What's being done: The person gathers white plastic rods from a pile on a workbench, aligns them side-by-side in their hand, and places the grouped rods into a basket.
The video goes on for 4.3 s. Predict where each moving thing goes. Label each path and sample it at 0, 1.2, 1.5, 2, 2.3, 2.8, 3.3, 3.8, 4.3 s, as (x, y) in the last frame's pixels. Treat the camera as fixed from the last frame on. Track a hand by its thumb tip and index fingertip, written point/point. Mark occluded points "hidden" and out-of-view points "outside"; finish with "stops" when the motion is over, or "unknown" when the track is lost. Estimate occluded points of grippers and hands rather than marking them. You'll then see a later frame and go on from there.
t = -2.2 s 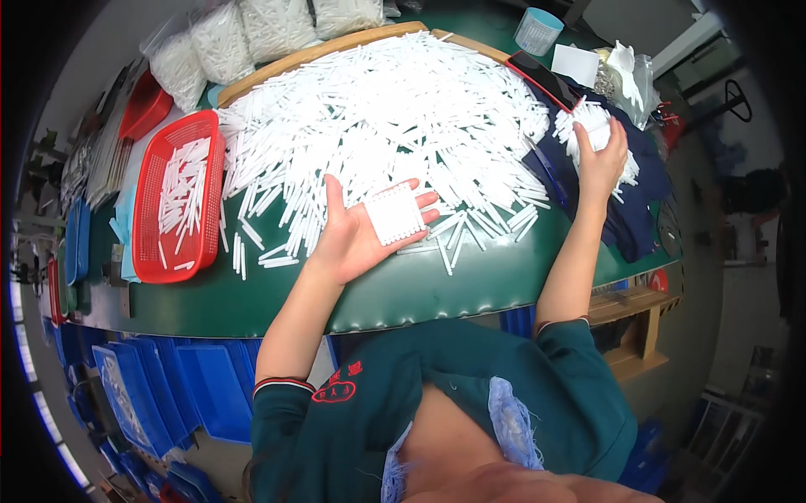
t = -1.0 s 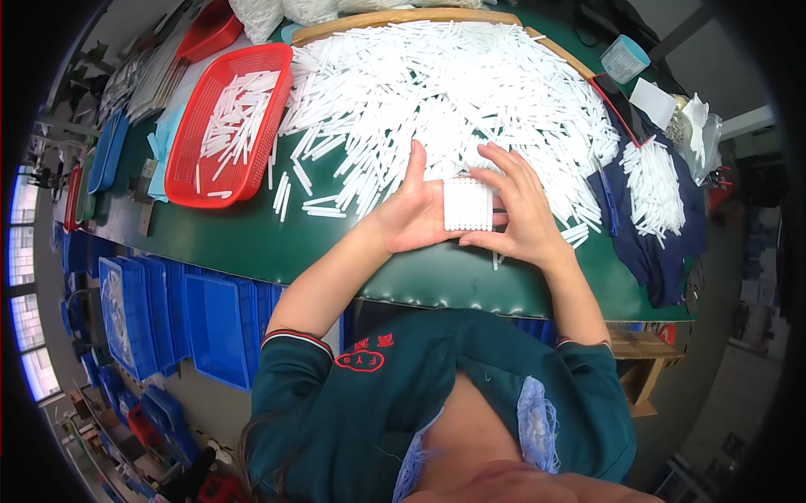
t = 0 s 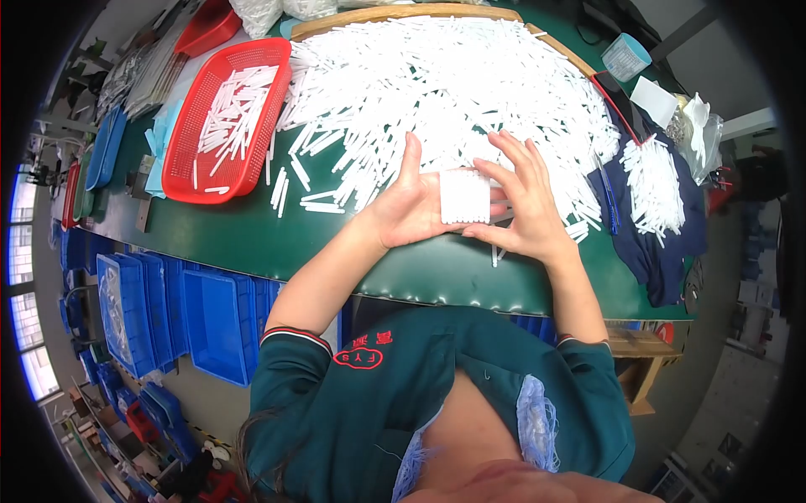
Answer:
bunch of white plastic rods: (465, 197) (460, 185) (457, 182) (464, 194) (473, 196) (479, 196) (476, 199) (481, 190) (454, 168)
left hand: (399, 126)/(493, 165) (389, 121)/(484, 160) (384, 117)/(482, 155) (399, 123)/(495, 165) (416, 129)/(510, 185) (434, 125)/(514, 176) (442, 121)/(501, 186) (438, 122)/(508, 185) (395, 119)/(495, 154)
right hand: (473, 227)/(480, 161) (630, 149)/(664, 151) (614, 143)/(651, 134) (471, 241)/(483, 162) (466, 227)/(479, 157) (462, 218)/(459, 165) (453, 224)/(458, 167) unknown

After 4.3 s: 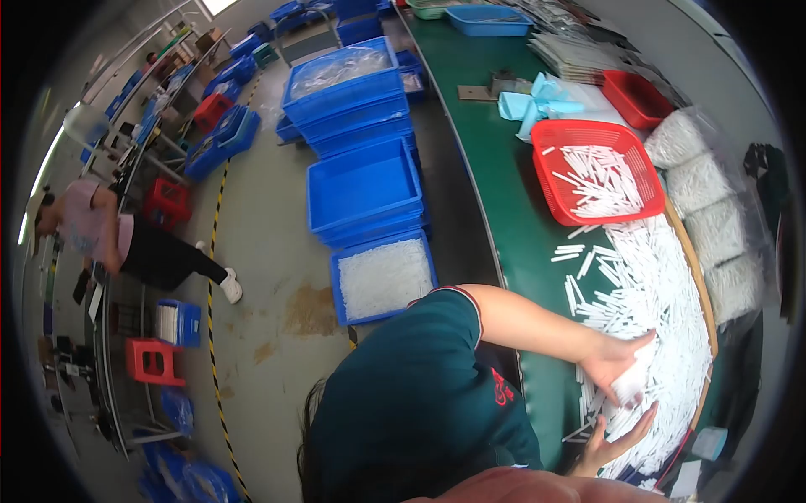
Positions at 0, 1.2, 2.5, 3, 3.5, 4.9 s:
bunch of white plastic rods: (628, 382) (616, 398) stops
left hand: (653, 332)/(641, 401) (649, 345)/(631, 402) (648, 348)/(628, 410) (651, 341)/(629, 409) stops
right hand: (603, 414)/(652, 409) (594, 409)/(647, 395) (601, 410)/(654, 406) (645, 438)/(675, 446) unknown

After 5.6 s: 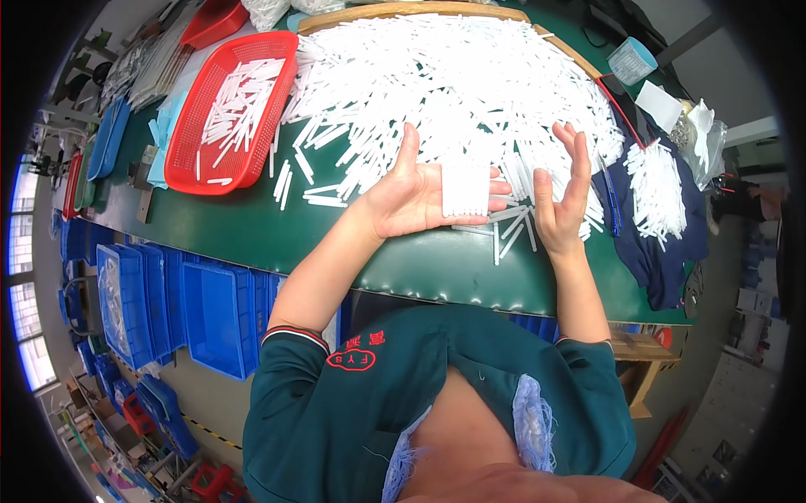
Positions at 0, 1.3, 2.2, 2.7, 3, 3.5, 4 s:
bunch of white plastic rods: (465, 189) (467, 189) (246, 90) hidden hidden hidden hidden
left hand: (400, 116)/(493, 171) (402, 117)/(497, 169) (188, 99)/(245, 61) (403, 143)/(374, 94) (450, 155)/(401, 94) (451, 134)/(414, 89) (431, 105)/(411, 84)

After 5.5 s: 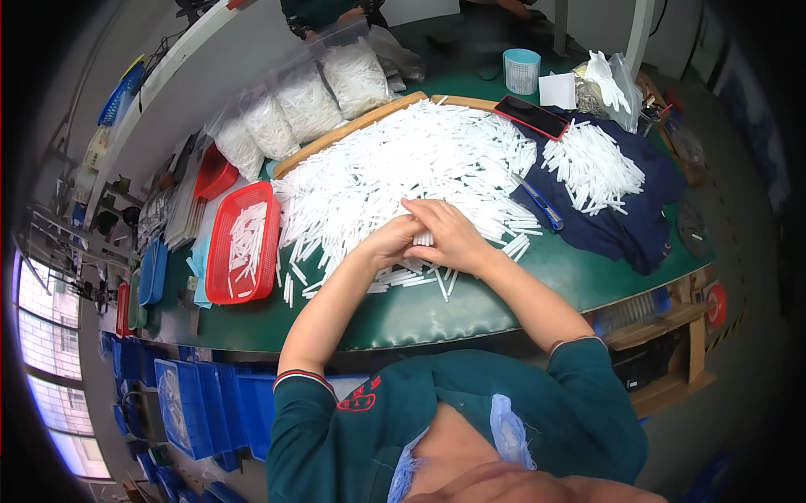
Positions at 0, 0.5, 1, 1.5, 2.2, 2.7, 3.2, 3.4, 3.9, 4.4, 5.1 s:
bunch of white plastic rods: (424, 238) (412, 248) (397, 248) stops
left hand: (435, 220)/(444, 220) (418, 231)/(431, 238) (404, 239)/(420, 238) (405, 244)/(425, 241) (406, 247)/(428, 239) (399, 247)/(421, 236) (366, 224)/(422, 235) (351, 223)/(425, 237) (346, 223)/(425, 235) (343, 221)/(419, 227) (353, 222)/(423, 228)
right hand: (413, 253)/(406, 199) (408, 267)/(393, 213) (407, 275)/(390, 214) (406, 275)/(384, 217) (407, 271)/(397, 207) (412, 274)/(396, 223) (414, 254)/(408, 214) (412, 250)/(412, 207) (413, 266)/(418, 198) (409, 278)/(393, 211) (406, 282)/(386, 217)

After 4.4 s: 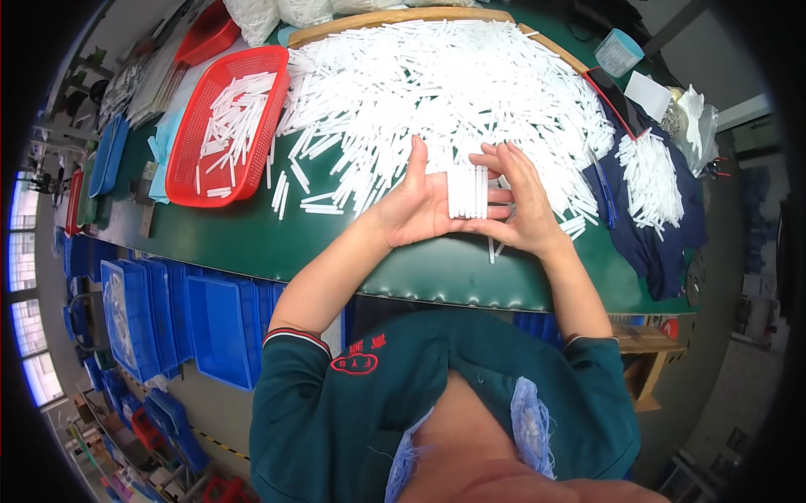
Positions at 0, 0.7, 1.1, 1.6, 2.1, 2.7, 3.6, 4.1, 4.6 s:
left hand: (405, 127)/(497, 170) (418, 134)/(497, 172) (411, 129)/(498, 171) (406, 126)/(497, 172) (405, 126)/(497, 171) (406, 128)/(495, 170) (420, 134)/(501, 186) (413, 131)/(502, 179) (414, 131)/(502, 178)
right hand: (467, 228)/(494, 145) (461, 232)/(482, 149) (471, 220)/(515, 140) (537, 166)/(563, 127) (514, 173)/(546, 128) (464, 231)/(495, 147) (478, 198)/(505, 129) (546, 162)/(570, 124) (543, 164)/(568, 125)

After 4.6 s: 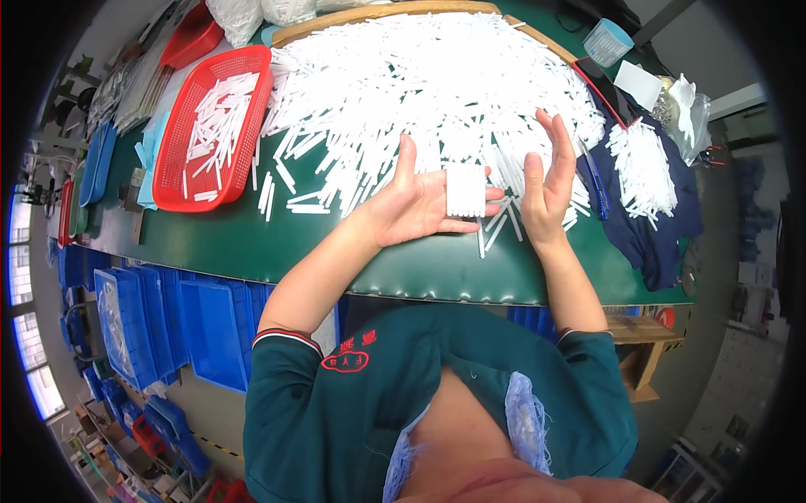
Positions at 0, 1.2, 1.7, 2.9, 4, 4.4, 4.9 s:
left hand: (397, 126)/(490, 171) (391, 124)/(482, 161) (385, 119)/(477, 151) (414, 133)/(484, 175) (393, 121)/(480, 159) (397, 123)/(481, 162) (413, 132)/(485, 177)
right hand: (531, 156)/(556, 115) (493, 173)/(524, 122) (460, 212)/(484, 133) (448, 222)/(448, 163) (458, 218)/(463, 154) unknown

